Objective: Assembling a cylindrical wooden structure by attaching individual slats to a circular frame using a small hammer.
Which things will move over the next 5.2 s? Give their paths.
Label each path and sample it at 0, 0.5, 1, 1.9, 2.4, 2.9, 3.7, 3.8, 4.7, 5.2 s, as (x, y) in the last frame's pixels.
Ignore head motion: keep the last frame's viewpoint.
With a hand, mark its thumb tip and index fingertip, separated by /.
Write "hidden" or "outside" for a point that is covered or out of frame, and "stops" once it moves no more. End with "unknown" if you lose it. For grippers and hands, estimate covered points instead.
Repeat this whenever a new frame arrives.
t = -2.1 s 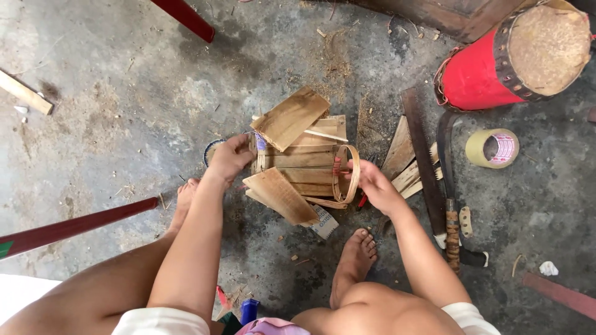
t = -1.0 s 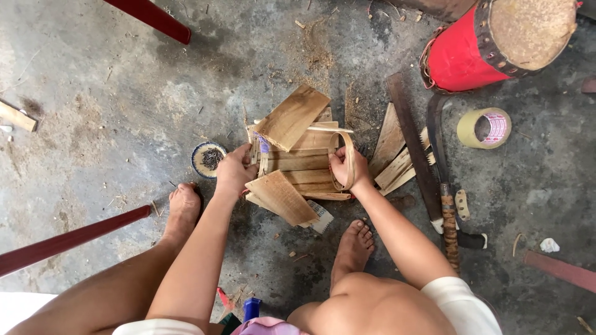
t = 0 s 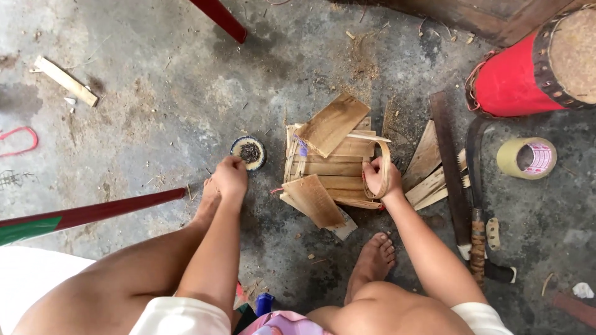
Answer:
left hand: (241, 163)/(240, 162) (247, 135)/(242, 136) (249, 107)/(243, 108) (252, 142)/(250, 142) (272, 127)/(265, 127) (233, 161)/(230, 159) (225, 161)/(226, 163) (238, 160)/(236, 161) (244, 146)/(242, 147) (235, 147)/(239, 141)

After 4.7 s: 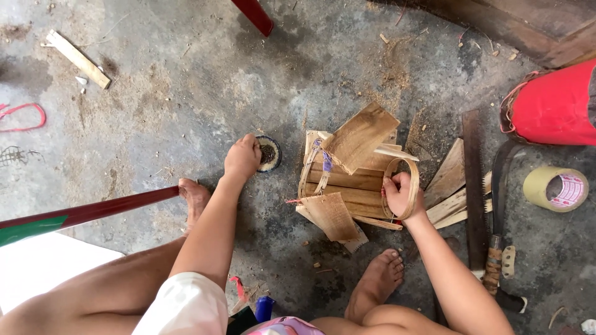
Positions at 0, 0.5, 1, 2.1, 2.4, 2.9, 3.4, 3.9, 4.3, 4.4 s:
left hand: (257, 148)/(254, 148) (249, 151)/(254, 144) (276, 156)/(277, 150) (395, 174)/(400, 174) (387, 171)/(391, 180) (385, 173)/(389, 175) (386, 181)/(395, 182) (384, 178)/(386, 184) (384, 177)/(382, 179) (386, 177)/(384, 180)
right hand: (384, 181)/(388, 184) (384, 181)/(388, 183) (387, 179)/(388, 185) (390, 185)/(393, 183) (388, 186)/(395, 185) (386, 186)/(393, 185) (387, 182)/(391, 183) (387, 182)/(392, 183) (394, 184)/(397, 181) (397, 185)/(401, 182)

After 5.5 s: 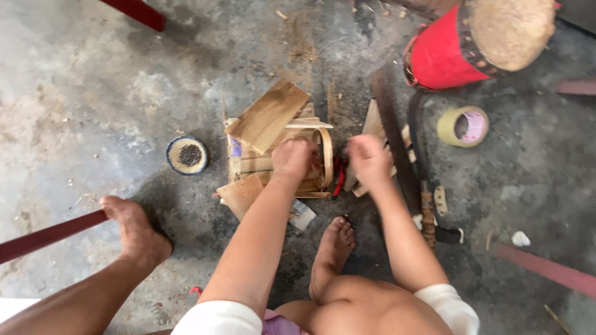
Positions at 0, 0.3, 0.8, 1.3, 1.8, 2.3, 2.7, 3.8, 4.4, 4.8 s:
small dark hammer: hidden (384, 238) (385, 223) (376, 199) (361, 201) (359, 189) stops
right hand: (352, 153)/(352, 146) (415, 194)/(428, 195) (376, 223)/(385, 211) (338, 185)/(349, 169) (334, 184)/(337, 170) (329, 176)/(333, 163) stops

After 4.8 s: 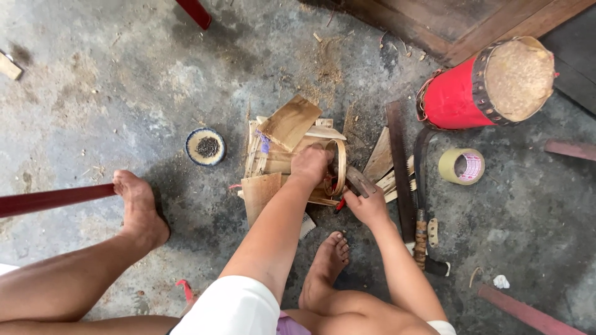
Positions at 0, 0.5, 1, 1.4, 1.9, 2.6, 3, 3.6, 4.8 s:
small dark hammer: (366, 195) (365, 197) (372, 196) (368, 199) (371, 193) (383, 191) (386, 195) stops
left hand: (317, 163)/(331, 165) (318, 163)/(331, 165) (317, 162)/(327, 164) (321, 164)/(332, 164) (319, 159)/(329, 159) (332, 153)/(333, 139) (332, 150)/(334, 146) (329, 146)/(331, 144) (328, 153)/(323, 140)
right hand: (341, 186)/(346, 171) (339, 188)/(345, 172) (348, 182)/(349, 166) (342, 186)/(347, 173) (345, 179)/(352, 167) (361, 179)/(363, 174) (333, 173)/(331, 168) (329, 166)/(326, 163) (339, 166)/(340, 156)

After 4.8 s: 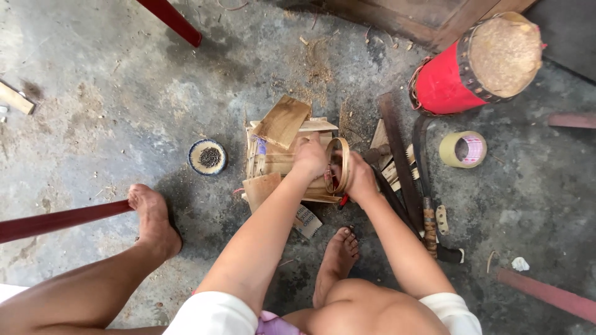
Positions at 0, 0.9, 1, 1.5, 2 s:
wooden slat structure with hoops: (293, 163) (283, 218) (283, 218) (310, 175) (308, 191)
left hand: (325, 156)/(320, 144) (189, 242)/(212, 233) (197, 212)/(208, 209) (286, 173)/(294, 167) (316, 182)/(323, 176)
right hand: (338, 167)/(337, 158) (399, 255)/(397, 246) (377, 251)/(377, 242) (331, 208)/(344, 200) (332, 227)/(340, 203)

